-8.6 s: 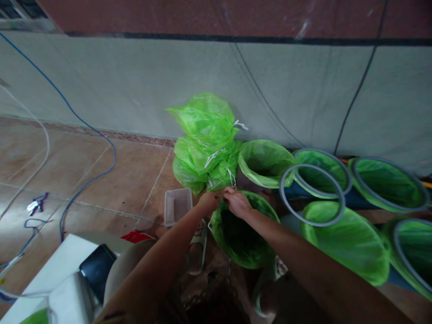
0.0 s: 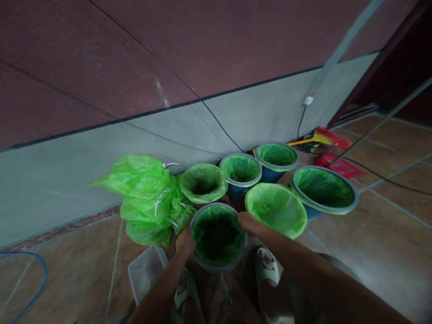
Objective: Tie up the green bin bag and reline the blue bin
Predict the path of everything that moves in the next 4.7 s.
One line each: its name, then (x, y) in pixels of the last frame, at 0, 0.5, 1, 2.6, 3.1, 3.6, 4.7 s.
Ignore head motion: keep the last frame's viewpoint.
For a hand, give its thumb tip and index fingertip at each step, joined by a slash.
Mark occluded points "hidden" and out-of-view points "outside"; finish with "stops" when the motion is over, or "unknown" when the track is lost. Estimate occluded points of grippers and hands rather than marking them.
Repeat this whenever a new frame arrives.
dark bin with green liner: (217, 238) (218, 233) (219, 229) stops
pale bin with bright green liner: (275, 212) (275, 213) (272, 210) (269, 215) (270, 215) (270, 218) (269, 220)
left hand: (190, 236)/(191, 233) (192, 230)/(188, 225) (264, 230)/(264, 227) (248, 211)/(240, 204) (249, 187)/(248, 192) (247, 197)/(246, 195) (250, 192)/(251, 190)
right hand: (230, 222)/(231, 215) (256, 195)/(253, 192) (289, 239)/(281, 237) (294, 205)/(296, 201) unknown

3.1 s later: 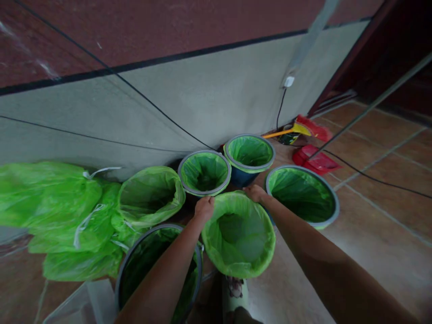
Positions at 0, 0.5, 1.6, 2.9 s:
left hand: (212, 199)/(212, 204) (210, 212)/(209, 208) (214, 205)/(217, 201) (208, 218)/(202, 214)

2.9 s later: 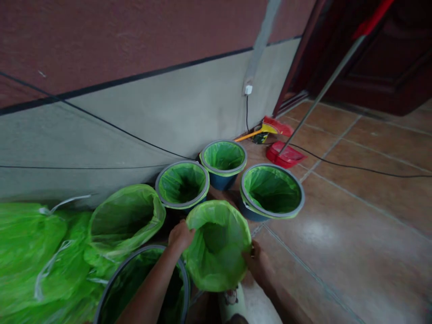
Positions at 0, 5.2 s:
dark bin with green liner: (142, 293) outside
grey plastic bin ring: (142, 292) outside
right hand: (244, 250)/(245, 240) outside

